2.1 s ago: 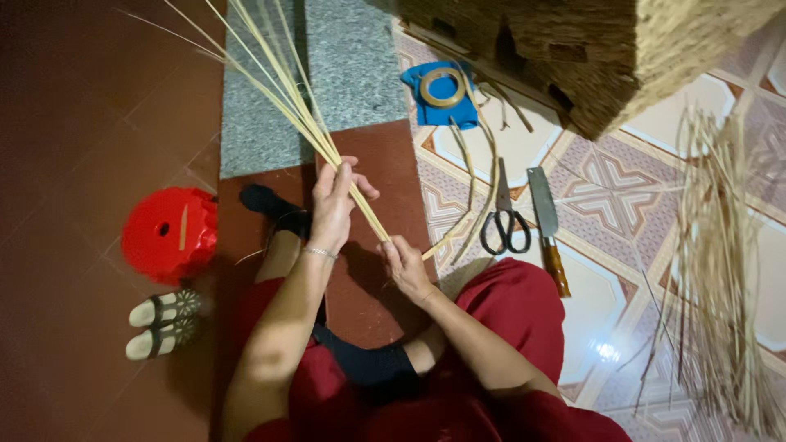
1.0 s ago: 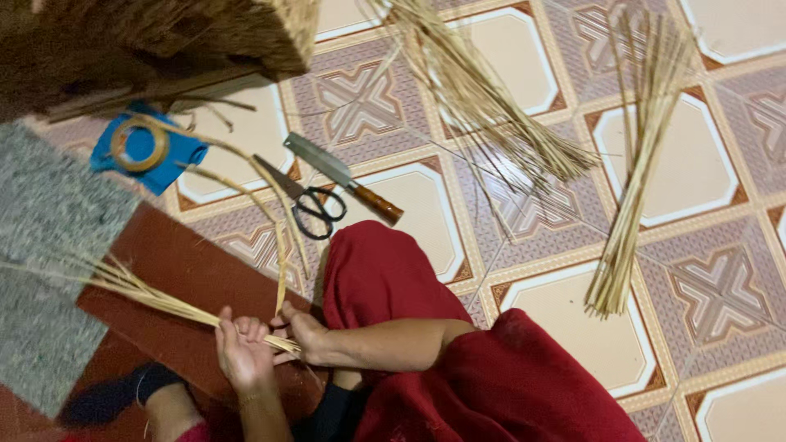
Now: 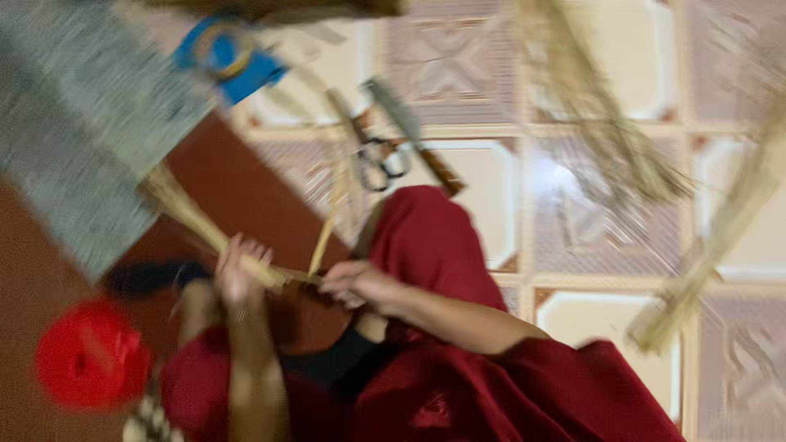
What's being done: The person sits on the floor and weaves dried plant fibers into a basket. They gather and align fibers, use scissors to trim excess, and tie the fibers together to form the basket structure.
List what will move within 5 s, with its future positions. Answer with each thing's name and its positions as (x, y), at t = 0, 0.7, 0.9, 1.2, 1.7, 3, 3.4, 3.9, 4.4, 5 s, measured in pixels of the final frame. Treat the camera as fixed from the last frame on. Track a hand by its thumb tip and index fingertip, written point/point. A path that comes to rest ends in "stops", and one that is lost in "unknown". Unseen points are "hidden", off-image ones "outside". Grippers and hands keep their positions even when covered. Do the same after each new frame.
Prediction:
small bundle of thin fibers: (206, 230) (178, 238) (171, 235) (171, 228) (238, 187) (127, 242) (242, 242) (240, 231) (224, 232) (198, 196)
long single fiber strand: (301, 277) (384, 238) (379, 206) (373, 161) (322, 144) (162, 219) hidden hidden hidden hidden
left hand: (233, 237)/(239, 226) (209, 237)/(212, 231) (203, 237)/(209, 233) (208, 236)/(224, 229) (262, 224)/(274, 216) (189, 277)/(217, 264) (270, 270)/(283, 263) (271, 253)/(287, 244) (264, 261)/(277, 253) (207, 212)/(224, 208)
right hand: (329, 287)/(327, 288) (569, 201)/(561, 198) (582, 172)/(576, 167) (529, 212)/(516, 200) (467, 163)/(459, 166) (297, 268)/(295, 265) (301, 269)/(301, 263) (327, 248)/(305, 264) (304, 263)/(288, 272) (292, 272)/(295, 278)

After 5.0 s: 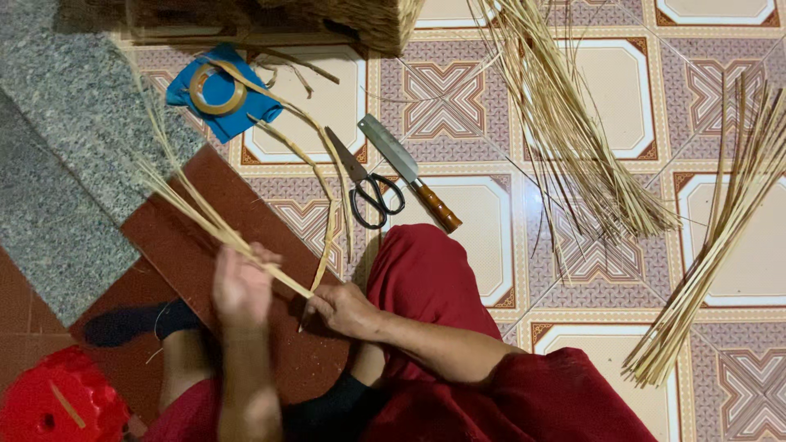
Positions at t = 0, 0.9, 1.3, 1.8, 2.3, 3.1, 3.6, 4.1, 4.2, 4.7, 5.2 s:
small bundle of thin fibers: (215, 227) (222, 217) (230, 217) (237, 219) (233, 220) (234, 221) (226, 215) stops
large bundle of thin fibers: (559, 117) (559, 110) (558, 111) (557, 105) (553, 104) (542, 107) (561, 112) (549, 148) (550, 153) (564, 186) (572, 181)
left hand: (224, 243)/(241, 238) (234, 241)/(239, 241) (248, 247)/(237, 242) (248, 250)/(230, 240) (245, 257)/(229, 248) (247, 253)/(233, 244) (238, 264)/(223, 254) (303, 224)/(299, 211) (337, 210)/(335, 196) (430, 161)/(427, 139) (439, 134)/(447, 122)
right hand: (310, 301)/(312, 307) (546, 166)/(613, 130) (530, 187)/(598, 137) (585, 126)/(585, 132) (592, 131)/(597, 131) (548, 163)/(566, 148) (566, 165)/(567, 160) (554, 221)/(553, 216) (557, 231)/(554, 225) (565, 256)/(557, 251) (561, 239)/(551, 241)

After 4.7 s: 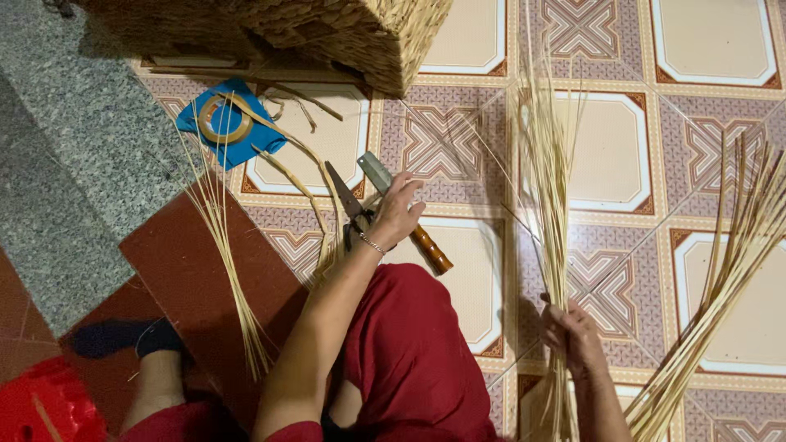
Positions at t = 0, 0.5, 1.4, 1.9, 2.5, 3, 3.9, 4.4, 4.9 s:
large bundle of thin fibers: (554, 239) (564, 235) (567, 210) (565, 201) (520, 300) (106, 351) outside outside outside
left hand: (422, 205)/(421, 184) (434, 178)/(443, 167) (439, 175)/(441, 157) (295, 241)/(288, 223) (237, 304)/(228, 301) (101, 367)/(111, 328) outside outside outside
right hand: (553, 310)/(547, 303) (551, 291)/(542, 292) (554, 276)/(538, 279) (554, 266)/(555, 281) (538, 221)/(540, 218) (183, 390)/(174, 374) outside/(115, 423) (172, 424)/(156, 409) outside

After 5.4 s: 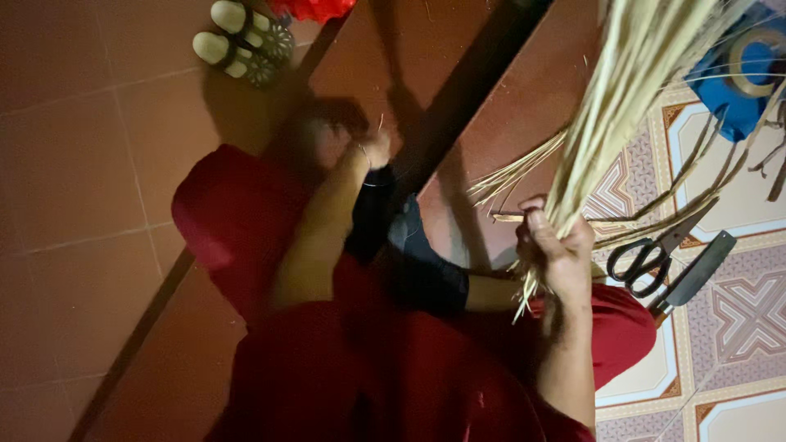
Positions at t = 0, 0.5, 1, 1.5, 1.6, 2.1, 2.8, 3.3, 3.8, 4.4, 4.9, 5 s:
large bundle of thin fibers: (608, 117) (677, 151) (735, 133) (633, 81) (568, 61) (492, 21) outside outside outside outside outside outside
long single fiber strand: hidden hidden hidden hidden hidden hidden hidden outside (494, 29) (500, 31) (562, 43) (571, 39)
thin curly fiber scrap: (372, 153) (380, 139) (422, 91) (417, 10) stops
left hand: (393, 152)/(390, 147) (396, 145)/(395, 143) (433, 65)/(440, 57) (542, 118)/(555, 65) (583, 110)/(598, 55) (545, 29)/(533, 44) (490, 64)/(484, 64) (495, 46)/(499, 41) (461, 70)/(465, 67) (480, 139)/(483, 133) (494, 171)/(497, 166) (494, 173)/(499, 168)
right hand: (533, 214)/(525, 210) (586, 221)/(579, 212) (618, 203)/(610, 191) (548, 172)/(546, 161) (510, 177)/(505, 167) (467, 176)/(461, 147) (674, 187)/(679, 181) (676, 188)/(684, 163) (692, 173)/(702, 142) (642, 154)/(637, 143) (641, 150)/(643, 139) (643, 151)/(646, 140)

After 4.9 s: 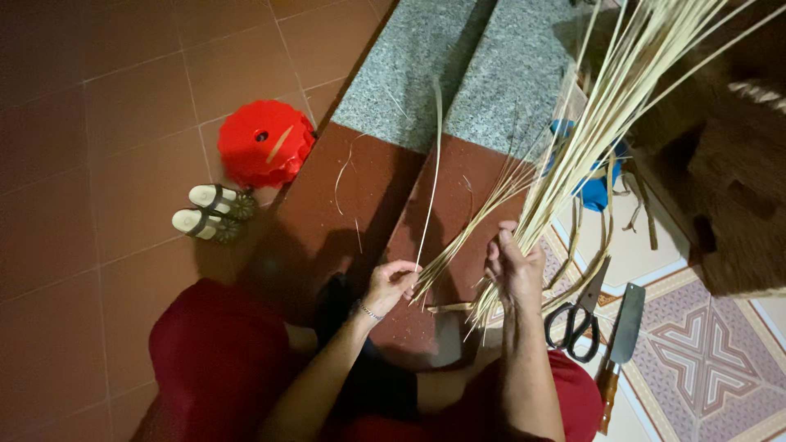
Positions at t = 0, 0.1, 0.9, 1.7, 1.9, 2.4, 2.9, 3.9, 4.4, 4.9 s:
large bundle of thin fibers: (577, 153) (581, 152) (537, 175) (642, 226) (606, 223) (613, 269) (623, 259) stops
black-handled scissors: (583, 307) (583, 307) (583, 307) (583, 307) (583, 307) (583, 307) (572, 328) (464, 267) (396, 186) (388, 213)
long single fiber strand: (436, 172) (441, 168) (434, 194) (443, 233) (441, 230) (454, 244) (456, 245) (342, 210) (332, 220) (259, 224)
left hand: (417, 275)/(419, 270) (417, 277)/(421, 272) (430, 294)/(433, 282) (417, 311)/(423, 301) (411, 314)/(417, 304) (413, 327)/(419, 320) (402, 329)/(408, 325) (313, 306)/(324, 308) (305, 316)/(317, 320) (285, 305)/(295, 302)
right hand: (503, 233)/(502, 225) (506, 233)/(505, 225) (481, 241)/(483, 231) (620, 299)/(636, 289) (618, 318)/(633, 310) (619, 342)/(654, 330) (538, 353)/(572, 338) (480, 277)/(458, 264) (405, 180)/(398, 201) (390, 219)/(389, 231)

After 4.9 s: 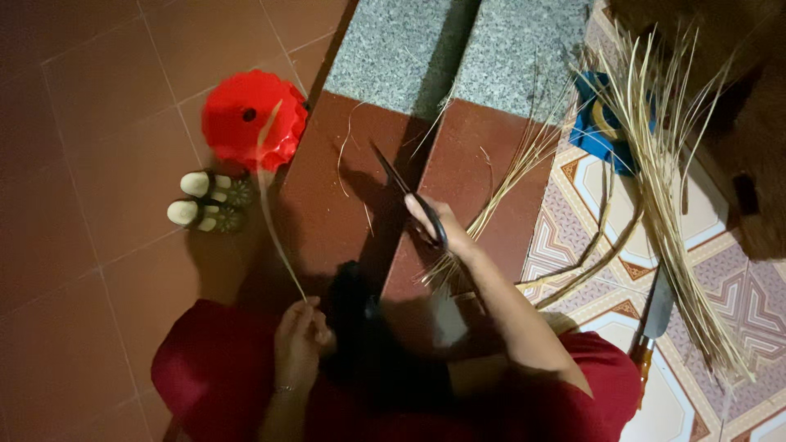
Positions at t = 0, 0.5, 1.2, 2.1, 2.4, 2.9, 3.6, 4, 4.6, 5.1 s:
black-handled scissors: (411, 199) (556, 244) (562, 242) (439, 215) (433, 198) (565, 254) (591, 285) (588, 288) (584, 293) (584, 293)
long single fiber strand: (270, 221) (255, 144) (353, 76) (268, 156) (259, 158) (282, 159) (291, 200) (360, 157) (448, 184) (459, 197)
short fiber piece: (430, 129) (430, 129) (422, 120) (394, 199) (382, 198) (412, 215) (460, 229) (477, 281) (500, 315) hidden
left hand: (310, 304)/(320, 300) (388, 200)/(388, 193) (418, 150)/(418, 153) (375, 233)/(384, 231) (372, 231)/(379, 230) (406, 234)/(411, 231) (450, 230)/(448, 226) (462, 273)/(465, 267) (489, 312)/(485, 306) (451, 286)/(454, 275)
right hand: (412, 203)/(409, 214) (555, 249)/(539, 254) (560, 256)/(544, 255) (446, 205)/(438, 236) (436, 194)/(434, 223) (560, 253)/(572, 244) (579, 297)/(595, 287) (574, 293)/(589, 286) (496, 289)/(490, 287) (651, 279)/(649, 281)

